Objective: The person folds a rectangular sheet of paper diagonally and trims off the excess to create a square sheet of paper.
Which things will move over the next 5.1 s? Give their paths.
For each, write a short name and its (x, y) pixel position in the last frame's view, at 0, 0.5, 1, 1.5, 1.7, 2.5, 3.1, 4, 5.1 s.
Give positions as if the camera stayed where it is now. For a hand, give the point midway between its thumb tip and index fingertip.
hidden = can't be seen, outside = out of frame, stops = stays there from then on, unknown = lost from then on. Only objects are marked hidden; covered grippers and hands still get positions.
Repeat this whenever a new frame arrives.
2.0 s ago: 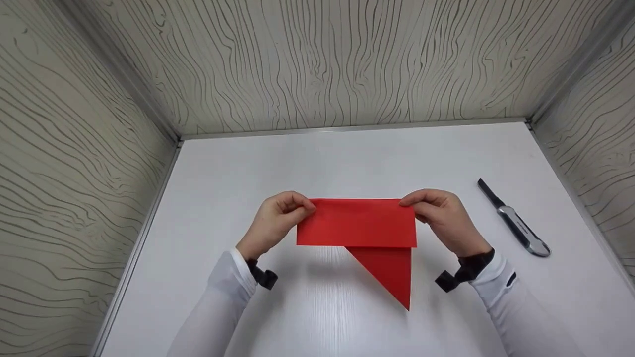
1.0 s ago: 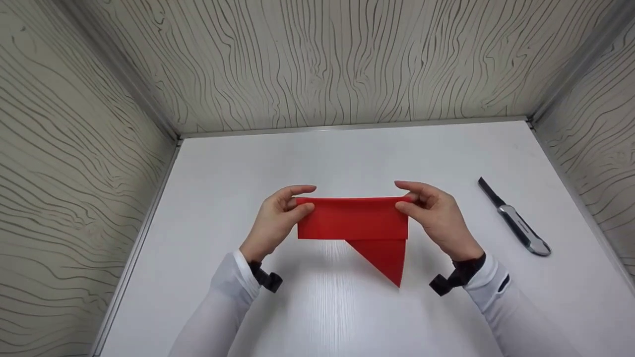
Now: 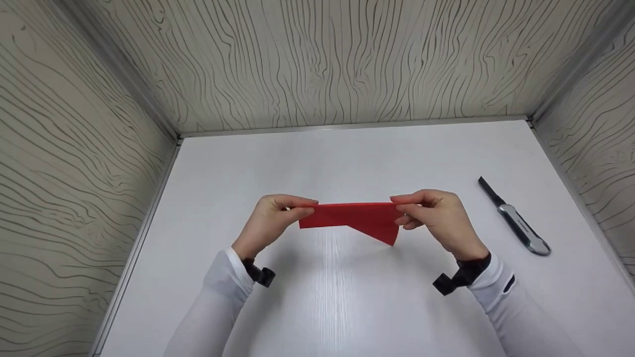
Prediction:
left hand: (323, 215) (321, 212) (319, 212) (316, 209) (323, 205) (374, 206) (359, 206) (357, 215) (348, 222)
right hand: (405, 212) (405, 209) (403, 210) (399, 209) (395, 206) (378, 209) (383, 208) (383, 213) (392, 213)

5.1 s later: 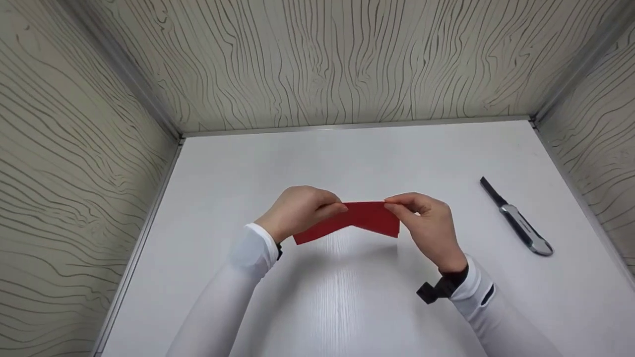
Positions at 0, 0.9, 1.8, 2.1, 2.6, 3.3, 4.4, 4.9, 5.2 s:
red sheet of paper: (351, 216) (359, 216) (392, 207) (368, 215) (352, 220) (351, 222) stops
left hand: (350, 222) (333, 224) (307, 204) (350, 203) (367, 220) (370, 216) (367, 219) (363, 221) (362, 220)
right hand: (394, 213) (405, 212) (443, 205) (409, 212) (382, 220) (381, 217) (380, 219) (383, 219) (389, 217)

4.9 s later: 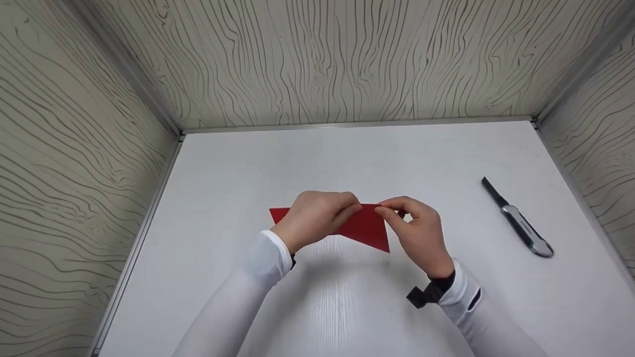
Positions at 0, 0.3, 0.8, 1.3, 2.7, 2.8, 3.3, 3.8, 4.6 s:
red sheet of paper: (350, 224) (350, 223) (354, 215) (358, 213) (369, 214) (369, 212) (370, 214) (368, 219) (358, 229)
left hand: (365, 220) (363, 219) (353, 217) (348, 217) (324, 216) (325, 217) (323, 216) (319, 213) (309, 210)
right hand: (385, 218) (390, 216) (397, 214) (404, 214) (425, 208) (425, 207) (427, 207) (423, 209) (400, 220)

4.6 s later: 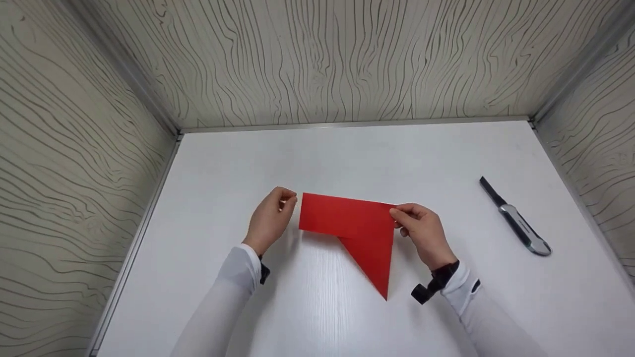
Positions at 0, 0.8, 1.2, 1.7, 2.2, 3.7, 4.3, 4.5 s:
left hand: (308, 209) (363, 264) (362, 265) (358, 260) (356, 257) (352, 254) stops
right hand: (399, 219) (394, 234) (379, 246) (378, 259) (366, 272) (461, 231) (515, 233) (509, 232)

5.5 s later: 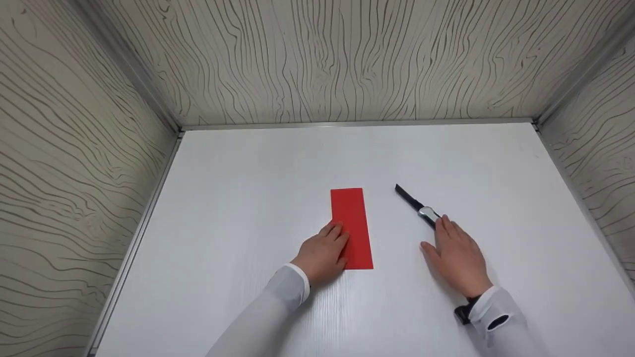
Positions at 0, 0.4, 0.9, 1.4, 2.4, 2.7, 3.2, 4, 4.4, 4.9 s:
black and silver utility knife: (432, 217) (415, 226) (415, 229) (415, 227) (413, 233) (412, 236) (415, 239) (415, 262) (408, 256) (404, 253)
right hand: (439, 241) (425, 251) (426, 240) (425, 240) (422, 246) (421, 248) (421, 248) (423, 270) (416, 265) (412, 263)

